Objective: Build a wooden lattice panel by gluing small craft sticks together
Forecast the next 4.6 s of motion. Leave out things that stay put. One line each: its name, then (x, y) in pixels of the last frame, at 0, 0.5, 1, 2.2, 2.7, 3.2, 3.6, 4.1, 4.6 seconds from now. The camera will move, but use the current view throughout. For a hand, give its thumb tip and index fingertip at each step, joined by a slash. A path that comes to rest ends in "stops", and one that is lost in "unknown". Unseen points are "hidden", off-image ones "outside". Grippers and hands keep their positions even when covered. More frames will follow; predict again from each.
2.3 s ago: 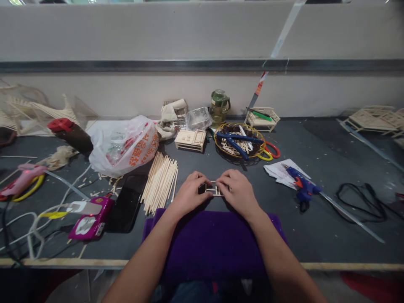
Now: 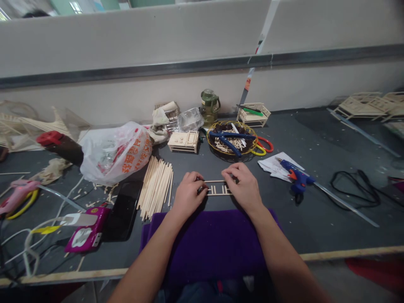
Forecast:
blue-handled cutters: (226, 139) (226, 139) (226, 139) (226, 139) (226, 139) (226, 139) (228, 125) stops
left hand: (206, 189)/(208, 190) (207, 189)/(208, 190) (205, 187)/(208, 188) (183, 171)/(187, 171) (180, 170)/(181, 163) (179, 172)/(175, 159) (182, 172)/(181, 160) (185, 173)/(184, 160) (186, 174)/(188, 162)
right hand: (226, 173)/(222, 175) (226, 173)/(222, 175) (221, 184)/(219, 185) (375, 152)/(389, 135) (267, 139)/(262, 141) (246, 136)/(244, 135) (244, 127)/(244, 128) (239, 130)/(242, 129) (236, 142)/(233, 146)

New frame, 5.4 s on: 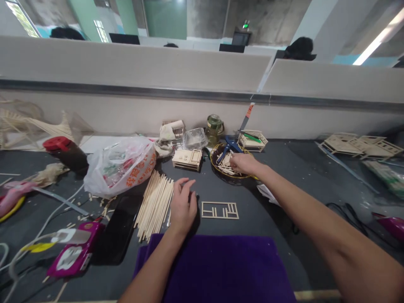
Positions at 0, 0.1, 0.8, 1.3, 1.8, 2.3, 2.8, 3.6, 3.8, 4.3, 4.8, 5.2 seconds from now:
left hand: (192, 193)/(195, 183) (192, 193)/(195, 183) (192, 194)/(196, 184) (192, 194)/(197, 184) (193, 195)/(197, 186) (199, 199)/(204, 192) stops
right hand: (235, 167)/(235, 169) (236, 168)/(235, 168) (234, 165)/(235, 168) (234, 166)/(234, 169) (223, 206)/(222, 210) (221, 211)/(220, 214) (221, 210)/(220, 214) (222, 210)/(221, 212) (221, 210)/(221, 213) (222, 211)/(222, 213) (236, 199)/(231, 198) (229, 205)/(225, 206)

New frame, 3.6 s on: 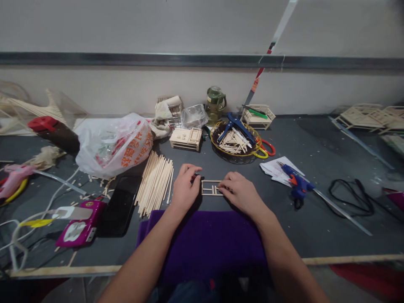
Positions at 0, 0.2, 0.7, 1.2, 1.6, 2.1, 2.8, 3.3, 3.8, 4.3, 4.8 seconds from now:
short wooden stick: (218, 187) (218, 187) hidden hidden hidden hidden (215, 185) (214, 184) (208, 181) (200, 176) (206, 170)
left hand: (198, 176)/(203, 170) (198, 176)/(203, 171) (198, 177)/(203, 171) (198, 177)/(203, 171) (198, 176)/(203, 171) (196, 176)/(201, 172) (218, 184)/(218, 182) (216, 186)/(214, 186) (208, 179)/(209, 182) (199, 174)/(200, 178) (206, 169)/(207, 177)
right hand: (221, 188)/(220, 190) (220, 188)/(220, 190) (221, 188)/(221, 191) (236, 176)/(231, 176) (228, 182)/(224, 183) (220, 189)/(219, 191) (217, 184)/(214, 184) (215, 183)/(212, 183) (227, 172)/(223, 163) (237, 128)/(241, 125) (261, 132)/(255, 127)

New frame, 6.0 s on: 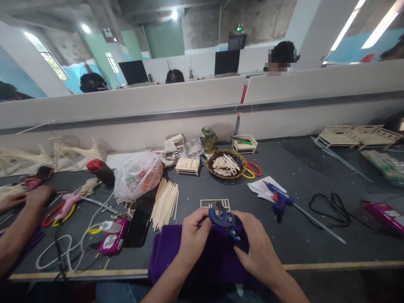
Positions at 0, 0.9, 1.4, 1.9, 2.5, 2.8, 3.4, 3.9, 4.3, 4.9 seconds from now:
blue-handled cutters: (227, 223) (227, 214) (239, 203) (238, 199) (218, 157) (218, 162) stops
short wooden stick: hidden hidden (230, 188) (221, 183) (203, 190) (198, 191) (197, 197) (194, 197) (198, 201) (208, 204)
left hand: (216, 216)/(219, 219) (220, 205)/(226, 209) (235, 188)/(237, 196) (223, 182)/(224, 186) (202, 190)/(203, 190) (199, 192)/(200, 191) (197, 197)/(197, 196) (194, 199)/(195, 197) (198, 202)/(200, 200) (208, 207)/(210, 198)
right hand: (241, 244)/(231, 216) (235, 232)/(228, 211) (241, 215)/(238, 207) (239, 211)/(238, 202) (215, 161)/(223, 154) (241, 160)/(243, 163) (247, 179)/(246, 181) (249, 179)/(252, 184) unknown

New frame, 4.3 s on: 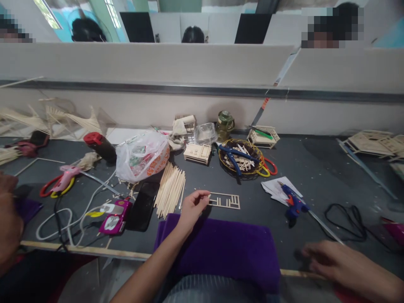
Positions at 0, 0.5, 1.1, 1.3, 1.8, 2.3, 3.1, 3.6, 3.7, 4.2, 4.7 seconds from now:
short wooden stick: (209, 195) (219, 199) (219, 200) (220, 200) (221, 200) (222, 202) hidden hidden hidden hidden hidden
left hand: (210, 198)/(211, 195) (218, 202)/(220, 192) (216, 199)/(219, 194) (220, 201)/(222, 203) (220, 199)/(221, 202) (222, 201)/(223, 202) (218, 204)/(223, 202) (216, 203)/(222, 198) (214, 200)/(220, 194) (203, 192)/(208, 188) (201, 191)/(205, 187)

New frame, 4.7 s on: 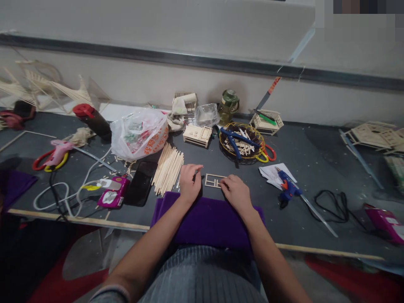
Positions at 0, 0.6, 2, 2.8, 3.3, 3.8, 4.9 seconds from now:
blue hot glue gun: (288, 186) (288, 186) (290, 185) (296, 185) (293, 184) (261, 190) (260, 189)
left hand: (199, 172)/(203, 168) (199, 172)/(204, 169) (222, 183)/(220, 184) (223, 180)/(220, 183) (223, 175)/(220, 175) (224, 176)/(224, 177) (225, 178)/(226, 179)
right hand: (222, 183)/(221, 185) (222, 182)/(221, 185) (287, 187)/(287, 196) (287, 191)/(290, 197) (278, 192)/(278, 184) (255, 199)/(251, 199) (255, 198)/(253, 201)

